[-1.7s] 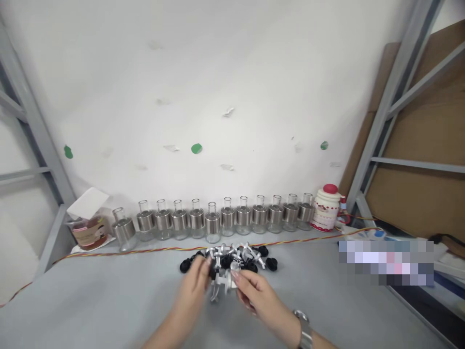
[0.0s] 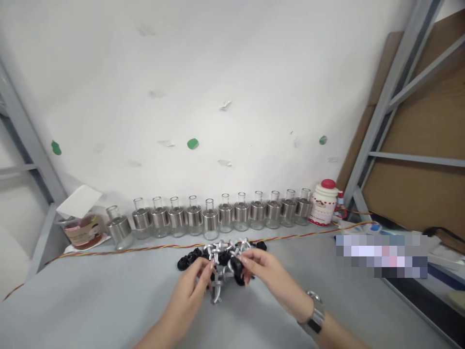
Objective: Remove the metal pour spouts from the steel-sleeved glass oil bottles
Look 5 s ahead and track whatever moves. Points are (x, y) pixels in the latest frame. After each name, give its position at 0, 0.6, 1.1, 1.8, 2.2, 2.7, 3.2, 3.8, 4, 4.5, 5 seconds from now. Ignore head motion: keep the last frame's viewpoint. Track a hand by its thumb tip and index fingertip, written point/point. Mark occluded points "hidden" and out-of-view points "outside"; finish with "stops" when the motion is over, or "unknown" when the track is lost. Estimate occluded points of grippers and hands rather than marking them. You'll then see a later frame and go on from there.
silver metal pour spout: hidden hidden (248, 254) (241, 265) (240, 266) (234, 273) (232, 272) (226, 279) (225, 281) (223, 295) (219, 296)
black spout stopper: (236, 265) (224, 281) (216, 275) (208, 267) (217, 280) (223, 286) (222, 282) (217, 278) (215, 280) (213, 293) (210, 293)
left hand: (211, 267)/(215, 274) (225, 289)/(223, 281) (220, 282)/(218, 267) (215, 271)/(212, 259) (224, 287)/(223, 272) (230, 295)/(220, 260) (223, 285)/(219, 262) (214, 270)/(214, 267) (212, 268)/(213, 274) (212, 270)/(219, 282) (212, 266)/(218, 290)
right hand: (242, 256)/(239, 263) (234, 266)/(230, 269) (248, 252)/(248, 257) (246, 254)/(244, 259) (245, 257)/(242, 258) (245, 266)/(241, 264) (242, 269)/(239, 265) (228, 286)/(234, 289) (233, 290)/(231, 293) (232, 303)/(225, 303) (224, 303)/(224, 303)

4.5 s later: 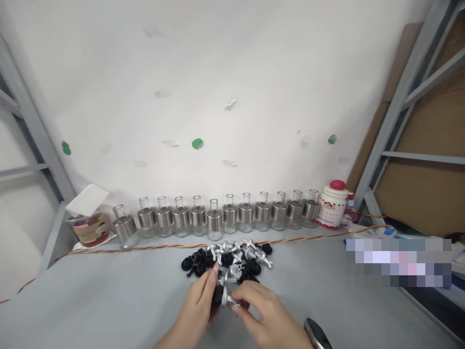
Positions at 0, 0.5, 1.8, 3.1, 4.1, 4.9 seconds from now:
silver metal pour spout: (227, 298) (224, 298) (225, 308) (228, 297) (227, 315) (227, 299)
black spout stopper: (218, 296) (214, 295) (218, 306) (220, 299) hidden hidden
left hand: (217, 272)/(223, 284) (216, 267)/(222, 292) (219, 289)/(230, 286) (217, 276)/(222, 303) (218, 299)/(226, 288) (217, 283)/(227, 282)
right hand: (237, 306)/(230, 307) (229, 306)/(228, 306) (235, 323)/(237, 324) (236, 294)/(243, 317) (239, 327)/(234, 327) (231, 296)/(237, 318)

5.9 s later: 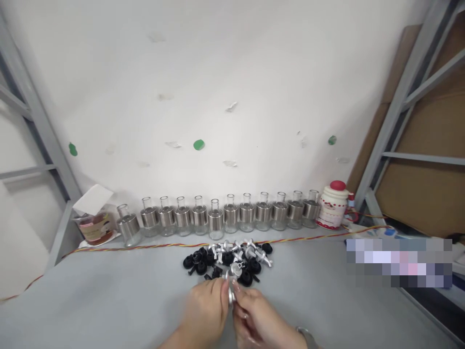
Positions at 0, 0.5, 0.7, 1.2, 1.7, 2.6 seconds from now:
silver metal pour spout: (232, 293) (225, 293) (227, 295) (229, 308) (233, 283) hidden
black spout stopper: hidden (218, 294) (219, 293) (222, 288) (225, 284) hidden
left hand: (224, 285)/(228, 295) (223, 267)/(224, 305) (231, 283)/(231, 295) (217, 284)/(229, 304) (218, 267)/(221, 303) (220, 278)/(217, 290)
right hand: (237, 273)/(240, 312) (233, 294)/(233, 297) (240, 299)/(235, 309) (240, 308)/(234, 320) (236, 268)/(243, 296) (268, 299)/(259, 277)

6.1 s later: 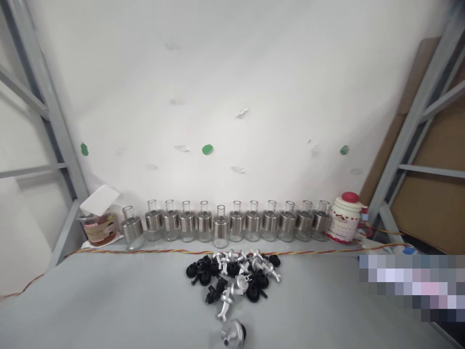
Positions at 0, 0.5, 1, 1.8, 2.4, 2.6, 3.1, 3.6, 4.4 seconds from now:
silver metal pour spout: (232, 334) (232, 334) (232, 334) (219, 292) (217, 286) (218, 285) (219, 281) (221, 290) (215, 289)
black spout stopper: (242, 334) (242, 334) (242, 334) (229, 287) (221, 276) (222, 273) (216, 273) (225, 285) hidden

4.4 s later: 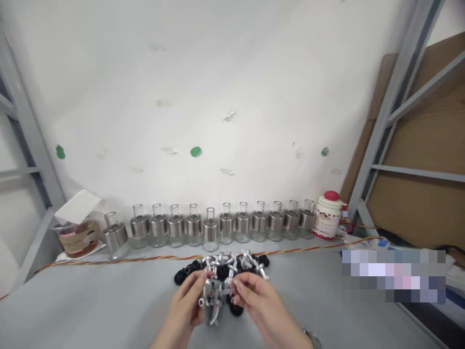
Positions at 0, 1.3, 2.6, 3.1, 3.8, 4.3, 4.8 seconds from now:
silver metal pour spout: (204, 296) (210, 303) (202, 292) (210, 297) (216, 305) stops
left hand: (208, 270)/(212, 275) (226, 288)/(224, 304) (205, 269)/(213, 288) (200, 267)/(225, 274) (213, 280)/(232, 276) (213, 278)/(233, 274) (214, 282)/(233, 276)
right hand: (236, 283)/(234, 286) (228, 315)/(217, 324) (252, 287)/(242, 290) (229, 295)/(232, 303) (227, 302)/(235, 316) stops

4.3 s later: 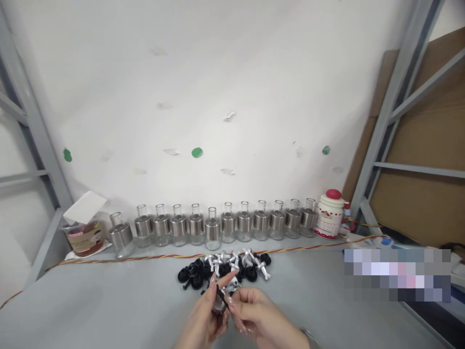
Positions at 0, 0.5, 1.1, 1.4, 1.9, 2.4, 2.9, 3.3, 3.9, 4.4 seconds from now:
silver metal pour spout: (219, 304) (219, 302) (220, 301) (219, 302) (218, 304) (216, 303) (211, 291) (215, 301) (216, 305) (215, 306)
thin black spout lever cap: (222, 296) (223, 300) (223, 301) (221, 299) (222, 297) (220, 295) (225, 285) (223, 291) (220, 296) (220, 296)
left hand: (215, 275)/(235, 273) (217, 280)/(235, 274) (217, 283)/(235, 282) (218, 285)/(234, 298) (215, 278)/(233, 291) (213, 276)/(234, 279) (212, 276)/(222, 271) (209, 276)/(224, 269) (213, 280)/(227, 272) (215, 281)/(230, 278)
right hand: (229, 304)/(238, 314) (228, 301)/(236, 311) (230, 304)/(235, 315) (227, 306)/(220, 309) (228, 299)/(222, 304) (228, 295)/(230, 311) (232, 293)/(232, 302) (228, 298)/(227, 306) (226, 297)/(230, 312) (229, 296)/(230, 313)

